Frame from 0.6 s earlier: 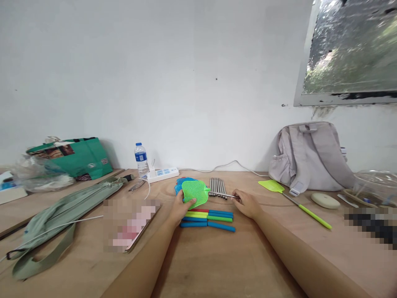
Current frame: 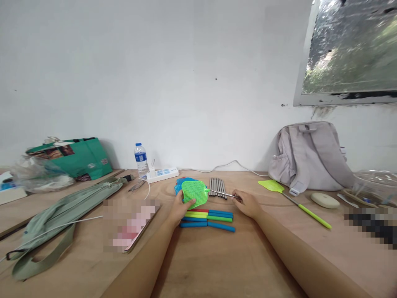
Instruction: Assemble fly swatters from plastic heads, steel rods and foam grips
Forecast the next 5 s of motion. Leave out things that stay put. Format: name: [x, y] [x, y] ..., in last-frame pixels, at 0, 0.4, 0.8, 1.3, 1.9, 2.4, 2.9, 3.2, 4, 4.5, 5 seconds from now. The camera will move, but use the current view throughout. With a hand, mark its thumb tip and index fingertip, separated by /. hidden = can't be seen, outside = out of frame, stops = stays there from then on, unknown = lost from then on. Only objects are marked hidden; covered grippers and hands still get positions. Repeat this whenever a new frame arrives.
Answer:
green fly swatter head: [195, 194] [195, 195] [194, 195] [194, 194] [187, 196] [166, 188] [164, 197] [163, 200] [171, 201] [173, 202] [173, 205]
telescopic steel rod: [225, 194] [224, 198] [224, 199] [224, 200] [219, 203] [211, 208] [207, 203] [205, 202] [213, 200] [217, 205] [219, 204]
green foam grip: [220, 219] [220, 219] [220, 219] [220, 219] [220, 219] [220, 219] [220, 219] [216, 219] [232, 213] [243, 209] [247, 207]
left hand: [196, 199]/[191, 189] [196, 200]/[191, 188] [198, 200]/[193, 189] [198, 199]/[193, 188] [221, 215]/[232, 210] [197, 204]/[201, 204] [195, 203]/[198, 203] [194, 203]/[197, 202] [199, 204]/[206, 200] [204, 206]/[211, 202] [206, 207]/[213, 203]
right hand: [233, 199]/[233, 200] [232, 199]/[234, 201] [230, 200]/[232, 203] [229, 201]/[232, 206] [231, 208]/[227, 208] [234, 207]/[233, 210] [230, 223]/[230, 220] [231, 218]/[230, 218] [247, 195]/[245, 200] [244, 212]/[235, 205] [244, 211]/[236, 205]

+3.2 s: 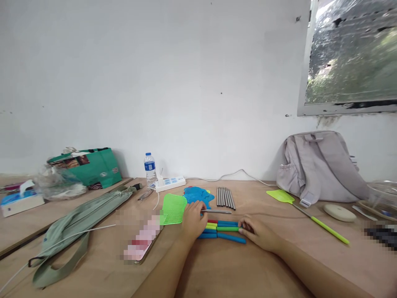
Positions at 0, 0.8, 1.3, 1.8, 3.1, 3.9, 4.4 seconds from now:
green fly swatter head: [173, 209] [181, 210] [183, 212] [183, 214] [193, 225] [199, 211] [198, 212]
telescopic steel rod: [215, 212] [222, 210] [227, 215] [228, 214] [233, 224] stops
green foam grip: [228, 229] [244, 224] [256, 220] [260, 218] [262, 225] [281, 226] [280, 223]
left hand: [203, 213]/[206, 212] [208, 214]/[215, 210] [213, 216]/[220, 212] [215, 217]/[223, 213] [232, 228]/[240, 222] [230, 224]/[232, 221] [228, 225]/[235, 221]
right hand: [241, 230]/[240, 230] [257, 205]/[255, 210] [254, 224]/[245, 216] [254, 222]/[246, 216] [247, 229]/[244, 225] [245, 227]/[239, 223] [249, 226]/[238, 221]

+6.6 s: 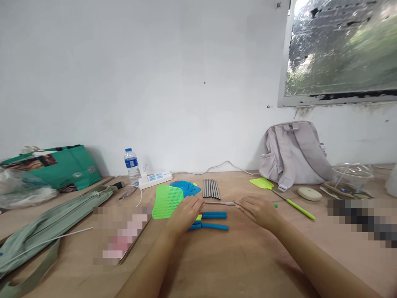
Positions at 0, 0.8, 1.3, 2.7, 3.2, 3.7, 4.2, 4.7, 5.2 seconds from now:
green fly swatter head: [167, 201] [150, 200] [147, 201] [155, 204] [154, 206] [157, 206] [158, 206] [157, 204] [171, 199]
telescopic steel rod: [218, 203] [222, 201] [225, 203] [236, 203] [236, 204] [237, 204] [234, 204] [232, 205] [239, 201]
green foam grip: [264, 204] [294, 201] [301, 204] [297, 203] [296, 204] [293, 204] [288, 205] [285, 205] [291, 204]
left hand: [201, 206]/[203, 204] [184, 202]/[185, 203] [179, 204]/[180, 207] [191, 206]/[192, 204] [191, 207]/[191, 207] [195, 208]/[194, 206] [195, 213]/[196, 206] [189, 200]/[189, 186] [170, 191]/[167, 188]
right hand: [239, 207]/[235, 204] [262, 204]/[259, 203] [274, 208]/[273, 206] [283, 203]/[291, 206] [282, 205]/[290, 209] [278, 205]/[289, 211] [275, 206]/[286, 211] [272, 205]/[282, 212] [277, 203]/[287, 210]

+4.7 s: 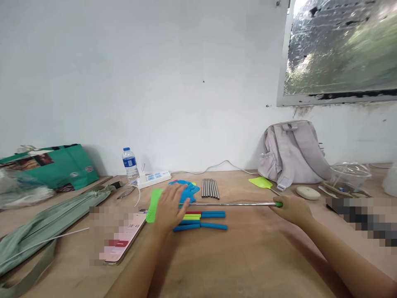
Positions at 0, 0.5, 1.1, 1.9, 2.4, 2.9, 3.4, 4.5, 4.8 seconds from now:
green fly swatter head: [155, 204] [170, 199] [172, 202] [179, 202] [185, 202] [196, 207] [205, 212] [209, 194] [244, 182]
telescopic steel rod: [231, 204] [237, 201] [240, 203] [239, 203] [238, 206] [239, 210] [237, 218] [240, 199] [267, 190]
green foam grip: [283, 204] [289, 204] [294, 204] [288, 205] [281, 208] [269, 212] [256, 220] [260, 202] [286, 196]
left hand: [187, 199]/[187, 186] [168, 191]/[166, 188] [176, 201]/[177, 195] [183, 201]/[182, 194] [187, 203]/[188, 195] [199, 207]/[197, 198] [210, 215]/[206, 205] [179, 194]/[181, 190] [171, 194]/[172, 194]
right hand: [271, 205]/[281, 211] [276, 203]/[286, 210] [280, 204]/[288, 209] [274, 206]/[286, 213] [267, 207]/[280, 215] [259, 212]/[269, 218] [246, 223]/[252, 228] [256, 204]/[250, 200] [279, 196]/[281, 197]

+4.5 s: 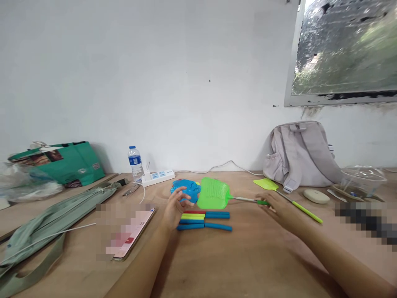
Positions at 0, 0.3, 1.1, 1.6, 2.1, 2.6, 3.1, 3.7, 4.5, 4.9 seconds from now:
green fly swatter head: [213, 194] [249, 182] [266, 183] stops
telescopic steel rod: [245, 199] [273, 191] [287, 195] stops
green foam grip: [267, 204] [293, 199] [312, 210] stops
blue fly swatter head: [188, 190] [188, 190] [188, 190] [183, 193] [176, 190] [188, 188] [192, 190] [194, 196] [208, 198] [206, 200]
telescopic steel rod: [221, 188] [221, 188] [221, 188] [219, 188] [237, 190] [229, 197] [229, 196] [236, 203] [240, 210] [235, 212]
left hand: [184, 193]/[186, 189] [176, 192]/[177, 192] [175, 200]/[180, 194] [181, 202]/[173, 197] [175, 193]/[173, 192] [191, 196]/[187, 186] [194, 198]/[190, 189] [198, 206]/[191, 196] [210, 217]/[205, 209] [204, 213]/[199, 199]
right hand: [261, 206]/[256, 201] [285, 198]/[287, 199] [235, 204]/[227, 201] [225, 201]/[222, 199] [248, 195]/[244, 196] [244, 206]/[243, 206] [244, 205]/[243, 206] [246, 210]/[249, 213] [247, 213]/[255, 222] [243, 214]/[250, 225]

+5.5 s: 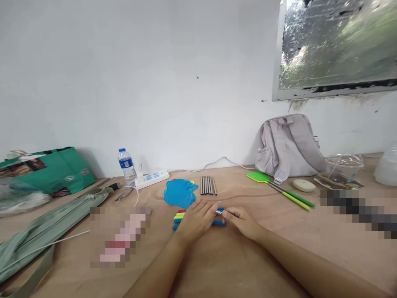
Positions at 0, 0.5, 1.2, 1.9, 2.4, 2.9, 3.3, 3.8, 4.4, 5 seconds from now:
blue fly swatter head: [182, 196] [161, 197] [162, 208] [166, 216] [172, 226] [172, 226] [176, 211] [178, 209] [187, 207] [172, 200]
telescopic steel rod: [216, 212] [211, 207] [208, 201] [210, 213] [217, 222] [216, 227] [216, 213] [215, 208] [221, 213] [219, 202]
blue foam grip: [217, 223] [213, 223] [236, 203] [235, 212] [232, 221] [230, 225] [231, 213] [244, 204] [255, 211] [267, 197]
left hand: [215, 216]/[223, 207] [201, 210]/[202, 205] [199, 204]/[200, 203] [206, 215]/[207, 217] [216, 226]/[217, 223] [217, 230]/[216, 226] [211, 212]/[216, 211] [211, 211]/[212, 208] [217, 217]/[219, 215] [198, 209]/[200, 206]
right hand: [224, 213]/[223, 225] [221, 227]/[220, 226] [232, 205]/[229, 206] [229, 216]/[226, 213] [225, 225]/[223, 224] [223, 228]/[222, 228] [228, 217]/[222, 212] [230, 210]/[223, 208] [228, 216]/[228, 216] [245, 202]/[248, 205]

